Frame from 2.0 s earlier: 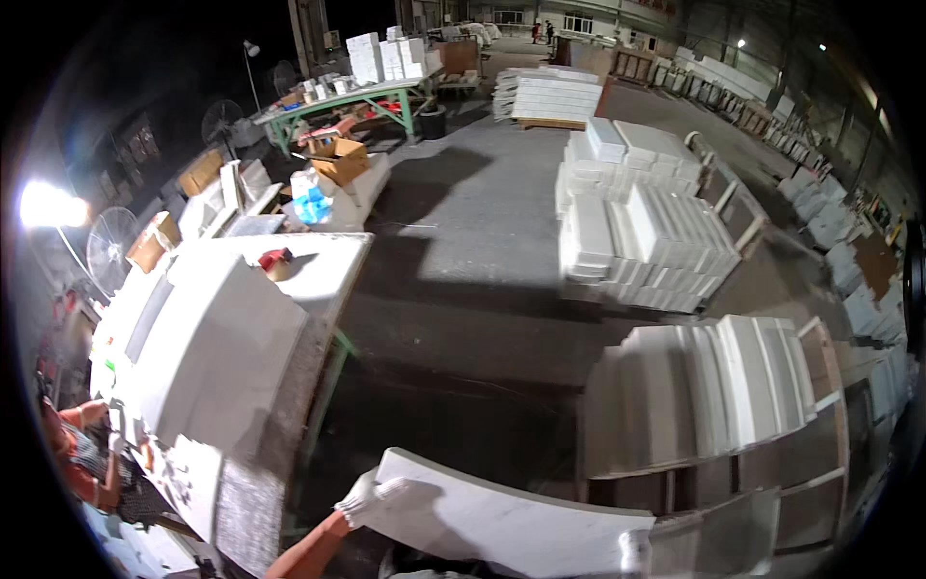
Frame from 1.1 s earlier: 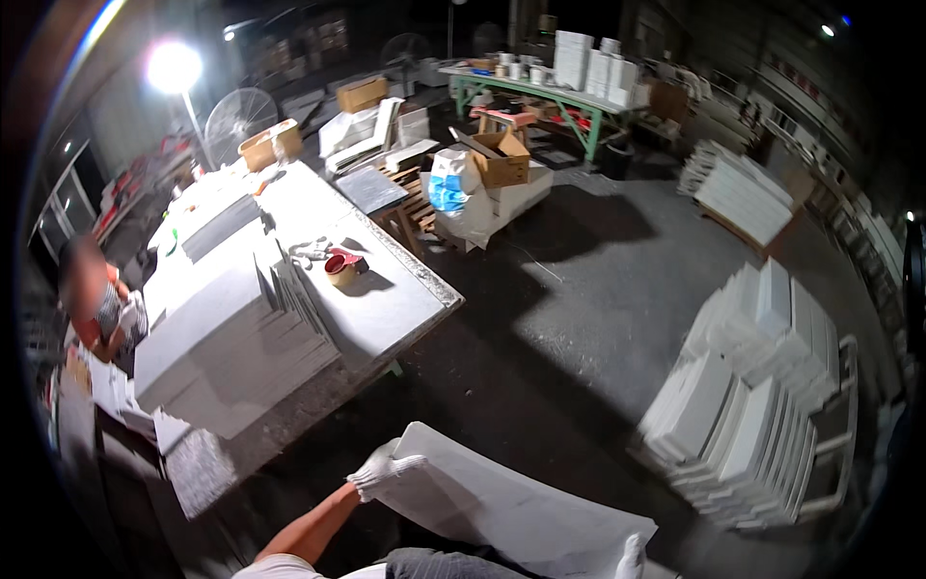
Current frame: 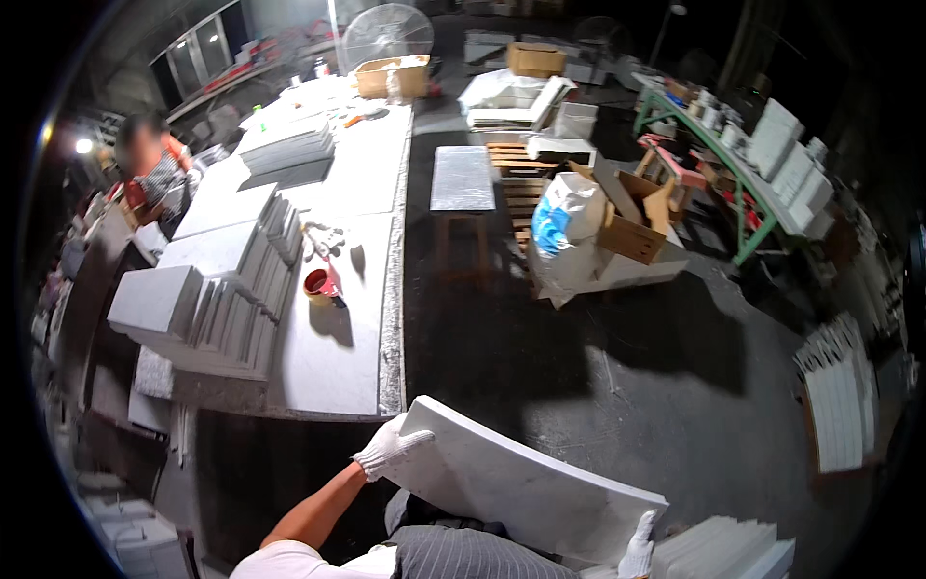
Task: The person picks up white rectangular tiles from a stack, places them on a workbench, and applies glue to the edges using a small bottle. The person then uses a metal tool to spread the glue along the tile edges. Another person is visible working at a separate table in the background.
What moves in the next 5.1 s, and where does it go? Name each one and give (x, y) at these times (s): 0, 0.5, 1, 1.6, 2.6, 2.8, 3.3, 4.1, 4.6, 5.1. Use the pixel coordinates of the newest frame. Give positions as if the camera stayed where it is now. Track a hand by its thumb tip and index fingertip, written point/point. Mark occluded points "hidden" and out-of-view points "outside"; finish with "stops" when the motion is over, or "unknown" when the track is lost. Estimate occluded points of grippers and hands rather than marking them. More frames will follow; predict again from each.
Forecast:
bundle of white marble tiles: (518, 489) (529, 372) (509, 268) (472, 206) (410, 182) (407, 181) (406, 180) (400, 167) (390, 155) (371, 153)
left hand: (433, 435)/(430, 423) (433, 358)/(425, 355) (426, 260)/(415, 265) (405, 224)/(394, 236) (348, 225)/(347, 240) (346, 223)/(344, 238) (352, 221)/(349, 237) (361, 216)/(361, 236) (371, 178)/(369, 198) (375, 175)/(357, 183)
right hand: (650, 508)/(639, 506) (643, 353)/(632, 364) (608, 247)/(601, 265) (535, 166)/(530, 179) (454, 130)/(458, 146) (450, 130)/(456, 146) (448, 129)/(454, 144) (427, 115)/(431, 126) (404, 111)/(410, 125) (380, 118)/(377, 124)

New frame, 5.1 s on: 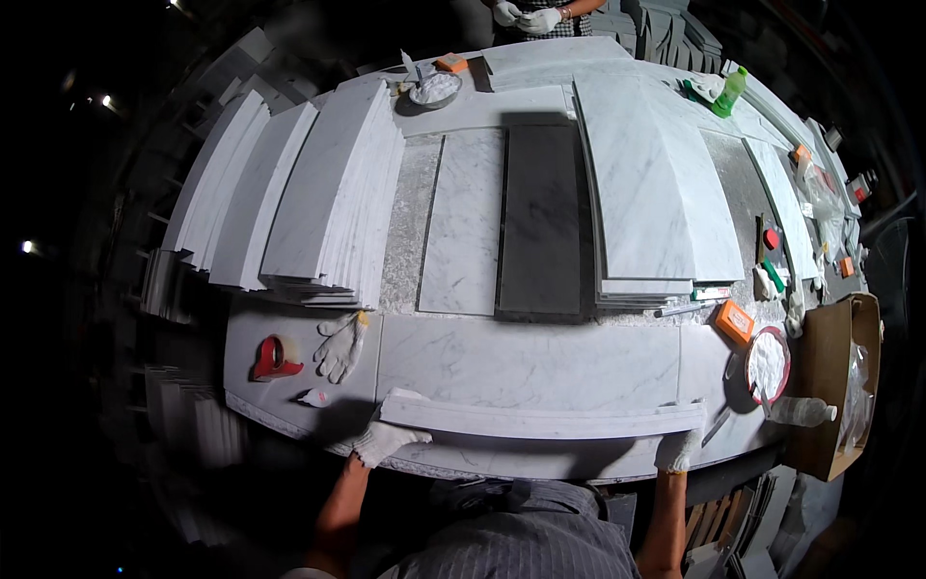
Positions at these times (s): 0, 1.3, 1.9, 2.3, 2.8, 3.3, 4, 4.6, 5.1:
bundle of white marble tiles: (538, 421) (548, 417) (547, 411) (546, 415) (545, 412) (543, 412) (542, 416) (555, 438) (605, 433)
left hand: (431, 437)/(421, 403) (357, 399)/(388, 372) (371, 374)/(413, 356) (377, 373)/(418, 356) (370, 378)/(407, 368) (431, 431)/(414, 381) (418, 412)/(419, 398) (442, 410)/(435, 393) (588, 360)/(565, 335)
right hand: (703, 407)/(687, 401) (692, 377)/(673, 373) (689, 365)/(664, 364) (684, 366)/(659, 367) (704, 377)/(684, 372) (662, 435)/(686, 394) (649, 419)/(659, 391) (640, 474)/(657, 450) (656, 503)/(646, 497)

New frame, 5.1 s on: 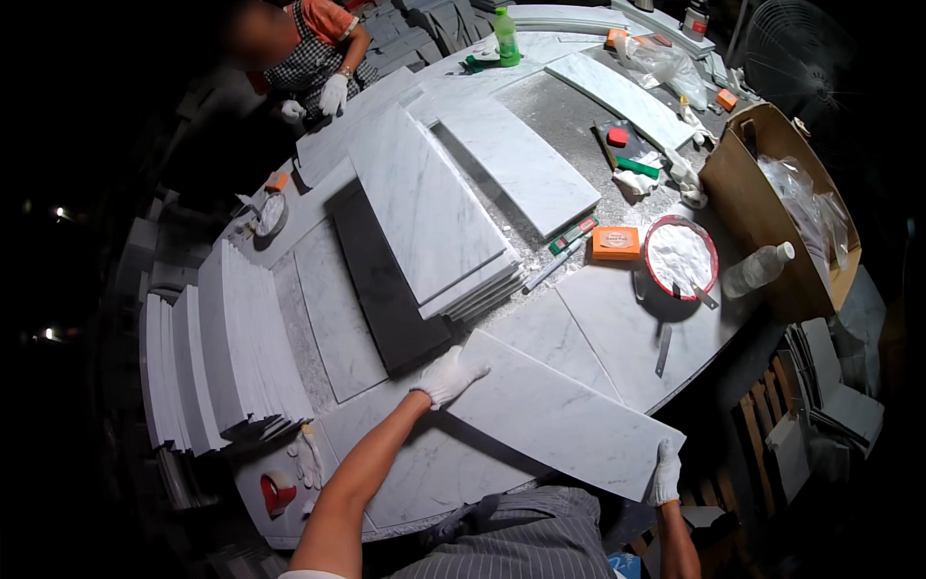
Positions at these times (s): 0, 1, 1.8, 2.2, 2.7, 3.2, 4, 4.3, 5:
bundle of white marble tiles: (557, 417) (475, 430) hidden hidden hidden hidden hidden hidden hidden
left hand: (485, 369)/(462, 357) (443, 513)/(437, 509) outside outside outside (252, 547)/(254, 545) (237, 483)/(243, 486) (188, 405)/(192, 405) (195, 391)/(198, 391)
right hand: (664, 442)/(655, 441) (446, 490)/(450, 482) outside outside (260, 577)/(266, 573) (238, 548)/(244, 545) (183, 429)/(189, 428) (210, 375)/(211, 380) (171, 295)/(175, 296)

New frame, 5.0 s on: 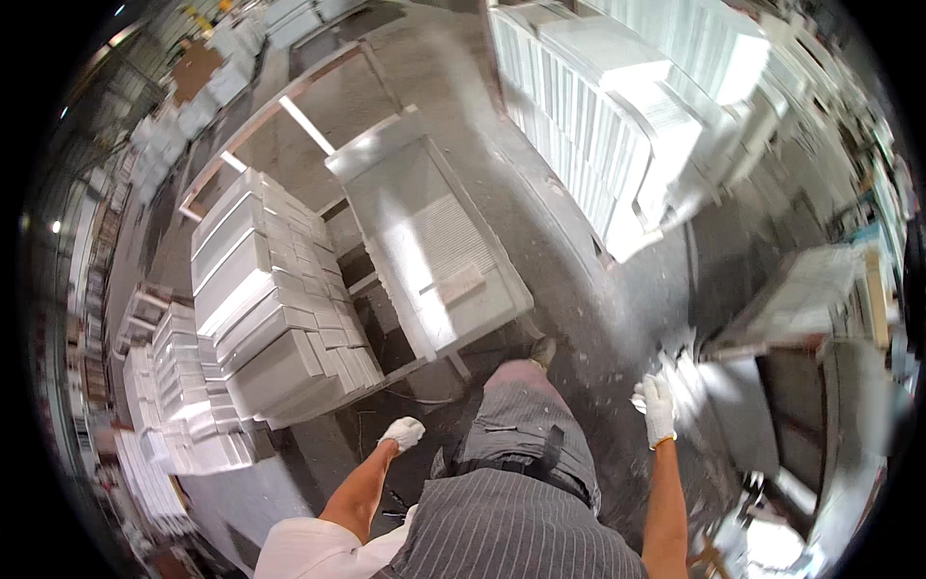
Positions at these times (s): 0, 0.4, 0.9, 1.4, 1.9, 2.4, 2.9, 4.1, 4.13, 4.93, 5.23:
bundle of white marble tiles: (375, 143) (375, 143) (375, 143) (375, 143) (375, 143) (375, 143) (376, 152) (425, 144) (423, 142) (433, 82) (468, 106)
left hand: (420, 427)/(422, 432) (504, 303)/(506, 308) (492, 326)/(495, 333) (481, 240)/(484, 244) (376, 182)/(379, 192) (330, 180)/(334, 188) (317, 176)/(331, 171) (397, 238)/(418, 232) (397, 232)/(418, 228) (477, 125)/(480, 142) (521, 145)/(528, 169)
right hand: (649, 380)/(645, 378) (589, 242)/(584, 243) (533, 143)/(528, 150) (473, 126)/(473, 133) (459, 118)/(463, 122) (436, 130)/(433, 114) (449, 135)/(445, 130) (448, 101)/(448, 105) (445, 99)/(445, 103) (391, 67)/(392, 80) (409, 91)/(406, 104)

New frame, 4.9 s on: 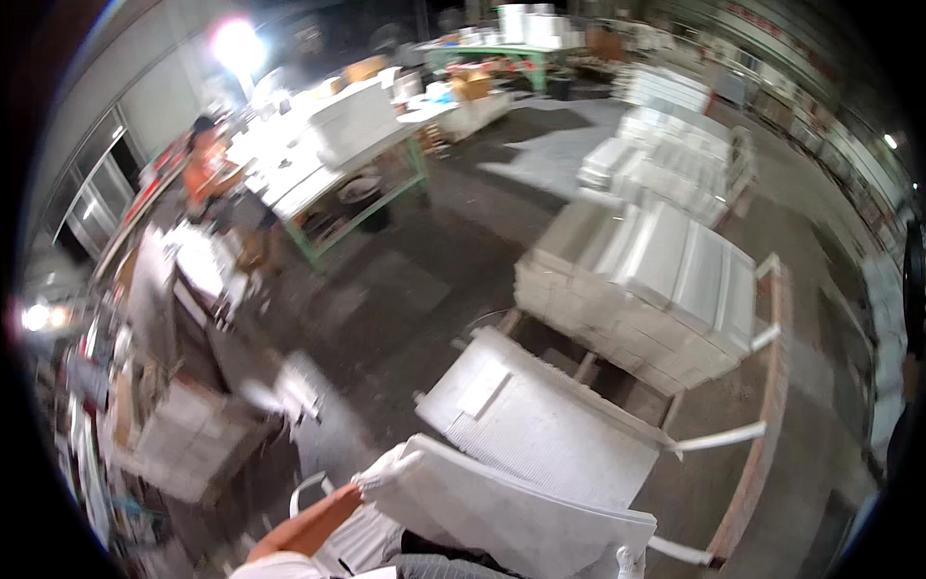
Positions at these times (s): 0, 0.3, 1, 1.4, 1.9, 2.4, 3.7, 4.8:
bundle of white marble tiles: (509, 512) (453, 490) (302, 370) (285, 326) (312, 236) (365, 187) (499, 99) (469, 74)
left hand: (423, 456)/(428, 452) (371, 433)/(375, 431) (252, 350)/(262, 353) (239, 322)/(246, 326) (272, 240)/(279, 248) (317, 180)/(325, 187) (467, 88)/(470, 92) (446, 77)/(447, 84)
right hand: (610, 534)/(608, 527) (567, 515)/(572, 506) unknown

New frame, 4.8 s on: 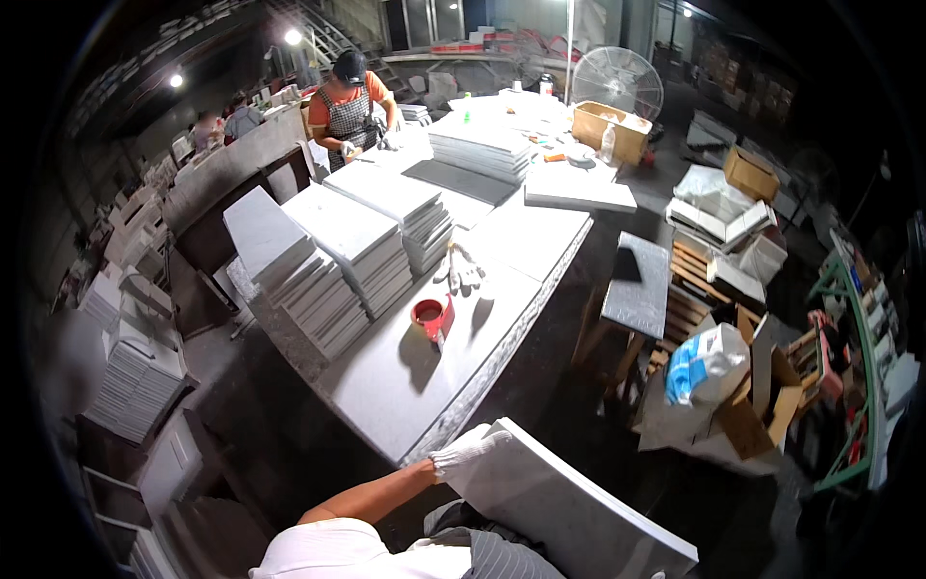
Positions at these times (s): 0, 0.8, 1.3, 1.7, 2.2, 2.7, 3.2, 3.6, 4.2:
bundle of white marble tiles: (567, 507) (624, 326) (595, 266) (550, 218) (541, 223) (539, 215) (536, 209) (538, 213) (536, 217)
left hand: (508, 436)/(507, 439) (535, 307)/(522, 319) (485, 261)/(491, 273) (452, 228)/(471, 229) (460, 237)/(468, 245) (452, 229)/(467, 240) (454, 211)/(459, 218) (465, 211)/(463, 212) (468, 213)/(472, 215)
right hand: (652, 560)/(652, 555) (714, 317)/(705, 323) (675, 253)/(666, 257) (619, 205)/(611, 209) (601, 199)/(596, 205) (603, 186)/(591, 192) stops

